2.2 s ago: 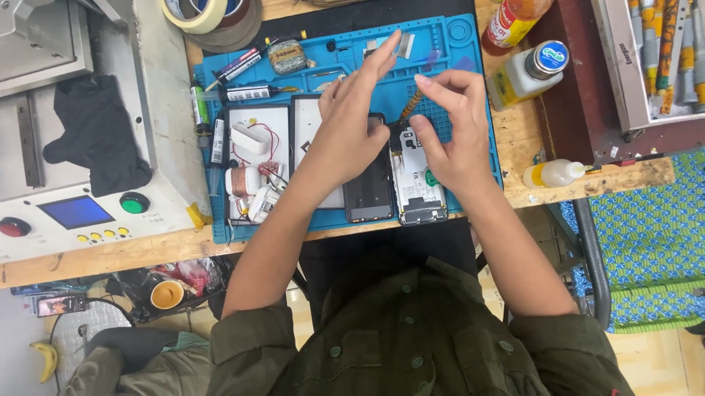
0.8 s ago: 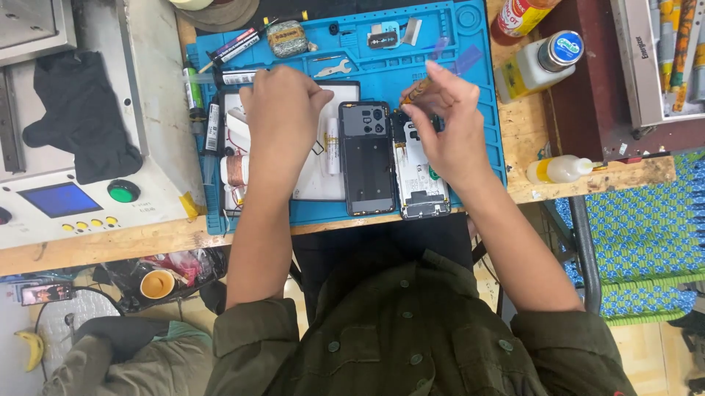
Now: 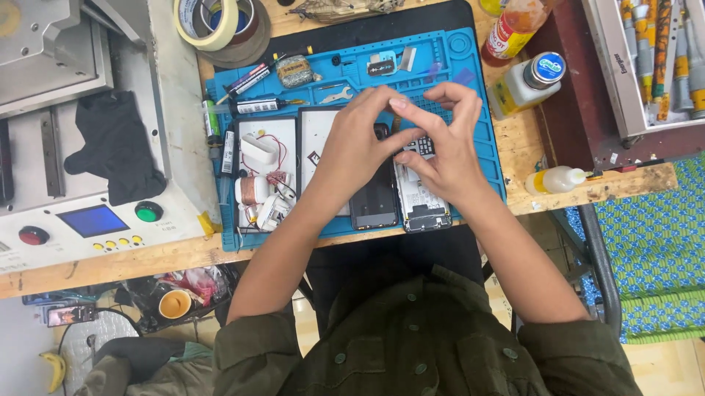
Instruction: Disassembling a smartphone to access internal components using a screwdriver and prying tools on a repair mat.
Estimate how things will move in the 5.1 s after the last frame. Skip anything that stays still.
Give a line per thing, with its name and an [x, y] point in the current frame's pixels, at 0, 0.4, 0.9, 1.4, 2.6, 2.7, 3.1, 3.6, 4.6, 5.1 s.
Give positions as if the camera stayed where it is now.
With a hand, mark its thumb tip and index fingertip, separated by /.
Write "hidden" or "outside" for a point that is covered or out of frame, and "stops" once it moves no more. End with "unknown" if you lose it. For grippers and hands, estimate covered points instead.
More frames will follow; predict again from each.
orange patterned screwdriver: [397, 119] [408, 113] [411, 112] [403, 118] [428, 104] [439, 101] [440, 104] [424, 111] [416, 122] [412, 129]
left hand: [414, 128]/[409, 105] [417, 128]/[423, 102] [417, 130]/[402, 71] [398, 149]/[408, 64] [371, 127]/[378, 100] [390, 139]/[388, 115] [359, 118]/[351, 123] [313, 126]/[313, 130] [424, 128]/[418, 127] [406, 144]/[428, 84]
right hand: [394, 158]/[394, 98] [407, 147]/[410, 92] [427, 139]/[423, 96] [418, 142]/[411, 102] [417, 122]/[446, 80] [419, 122]/[460, 77] [428, 118]/[460, 79] [415, 126]/[436, 89] [421, 141]/[398, 120] [440, 139]/[414, 109]

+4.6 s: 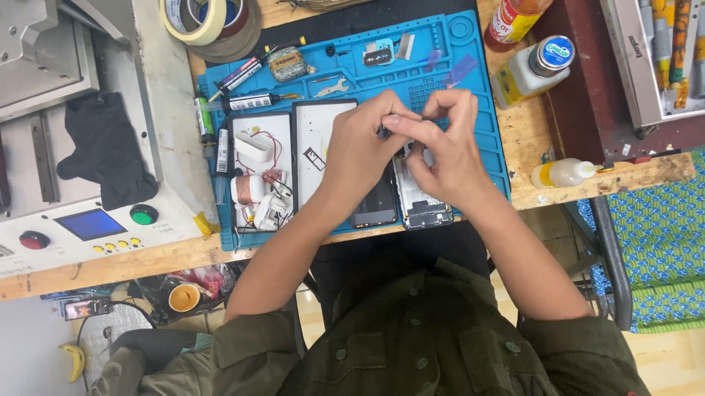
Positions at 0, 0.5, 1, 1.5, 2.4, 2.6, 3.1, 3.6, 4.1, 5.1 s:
orange patterned screwdriver: [410, 116] [406, 123] [409, 119] [407, 121] [445, 99] [409, 111] [399, 117] [396, 110] [392, 112] [400, 107]
left hand: [418, 122]/[411, 122] [400, 139]/[420, 75] [355, 126]/[386, 59] [357, 123]/[385, 60] [388, 135]/[382, 137] [323, 105]/[325, 116] [319, 128]/[315, 127] [406, 123]/[386, 122] [415, 125]/[384, 118] [355, 123]/[385, 60]
right hand: [417, 136]/[390, 114] [436, 133]/[407, 103] [440, 135]/[408, 105] [433, 130]/[410, 106] [421, 114]/[469, 77] [405, 127]/[420, 90] [392, 135]/[400, 102] [416, 147]/[398, 98] [413, 149]/[392, 106] [429, 136]/[419, 110]

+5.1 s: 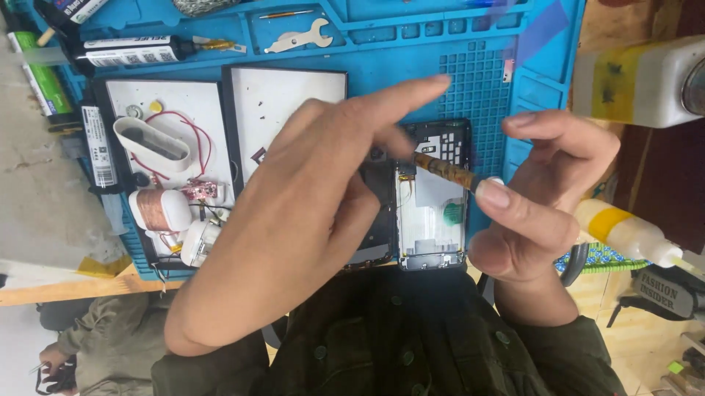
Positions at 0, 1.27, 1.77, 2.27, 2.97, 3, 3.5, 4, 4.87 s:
orange patterned screwdriver: [446, 171] [539, 206] hidden hidden hidden hidden hidden hidden hidden
black motherboard cover plate: [436, 145] [436, 145] [436, 145] [436, 145] [449, 147] [449, 147] [449, 150] [449, 119] hidden
left hand: [356, 184]/[444, 90] [423, 200]/[403, 190] [275, 143]/[286, 130] [457, 234]/[466, 217] [476, 194]/[481, 201] [476, 196]/[479, 201] [471, 192]/[480, 197] [475, 156]/[485, 138] unknown
right hand: [496, 261]/[482, 190] [494, 198]/[658, 233] unknown

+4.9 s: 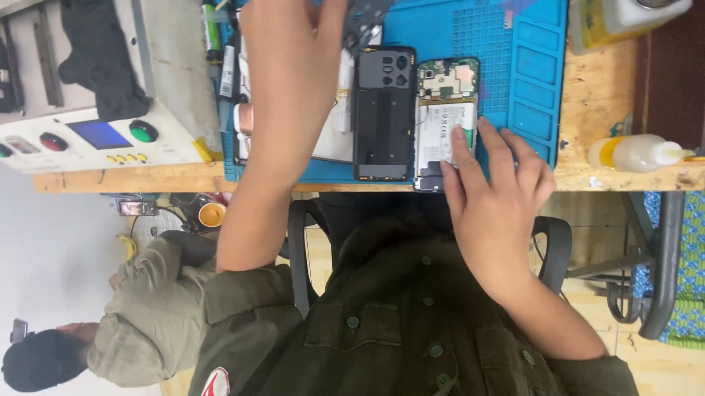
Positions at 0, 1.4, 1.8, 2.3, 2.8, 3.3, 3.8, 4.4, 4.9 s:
opened phone body with battery: [446, 123] [446, 123] [446, 123] [446, 123] [446, 123] [446, 123] [446, 123] [470, 113] [464, 101]
dark blue phone back cover: [384, 113] [384, 113] [384, 108] [387, 107] [385, 106] [380, 104] [381, 107] [357, 107] [300, 95]
right hand: [446, 160]/[455, 133] [428, 97]/[425, 97] [436, 96]/[418, 95] [427, 97]/[414, 94] [439, 87]/[422, 95] [468, 125]/[482, 108] [405, 183]/[454, 125] [467, 180]/[515, 111] [464, 168]/[502, 116]

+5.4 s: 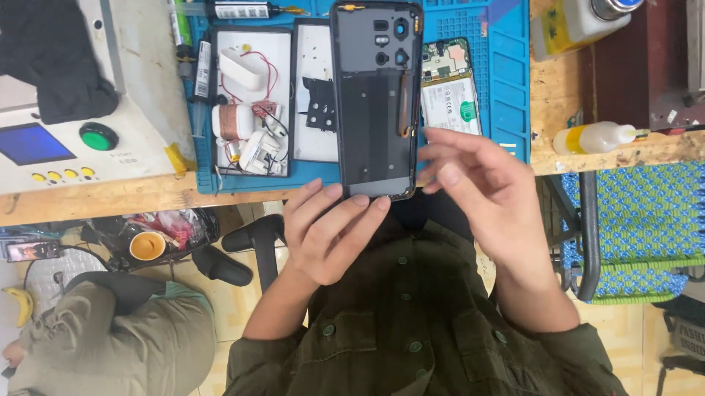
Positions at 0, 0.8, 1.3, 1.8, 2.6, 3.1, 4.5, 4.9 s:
dark blue phone back cover: [376, 101] [448, 125] [494, 121] [503, 149] [530, 194] [535, 238] [515, 129] [492, 124]
left hand: [377, 199]/[384, 204] [405, 181]/[409, 165] [428, 200]/[426, 192] [434, 227]/[417, 223] [409, 245]/[403, 241] [412, 251]/[402, 255] [393, 208]/[370, 198] [381, 194]/[362, 175]
right hand: [442, 167]/[433, 133] [426, 173]/[433, 151] [443, 159]/[422, 152] [444, 159]/[430, 162] [474, 201]/[454, 188] [505, 227]/[463, 205] [459, 192]/[480, 170] [454, 198]/[470, 184]

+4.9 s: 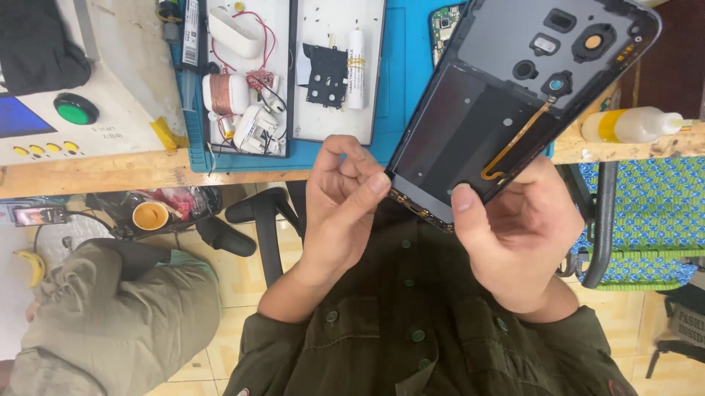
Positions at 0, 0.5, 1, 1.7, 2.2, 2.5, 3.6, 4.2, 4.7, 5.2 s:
opened phone body with battery: [444, 33] [444, 33] [444, 33] [444, 33] [444, 33] [444, 33] [444, 33] [444, 33] [444, 33] [475, 72]
dark blue phone back cover: [515, 105] [486, 102] [451, 112] [575, 272] [576, 257] [580, 252] [272, 67] [326, 59] [348, 55] [349, 56]
small white tube: [356, 69] [356, 69] [356, 69] [356, 69] [356, 69] [356, 69] [356, 69] [375, 29] [328, 38] [328, 38]
left hand: [383, 181]/[363, 158] [397, 187]/[392, 163] [400, 186]/[390, 162] [446, 242]/[439, 219] [448, 274]/[441, 249] [464, 278]/[450, 258] [248, 146]/[226, 120] [297, 120]/[286, 95] [377, 138]/[368, 129] [382, 134]/[375, 126]
right hand: [465, 189]/[484, 175] [458, 194]/[475, 183] [452, 196]/[468, 187] [535, 238]/[492, 234] [494, 262]/[491, 257] [508, 252]/[483, 253] [346, 98]/[373, 72] [371, 49]/[384, 4] [419, 167]/[439, 136] [442, 107]/[500, 58]

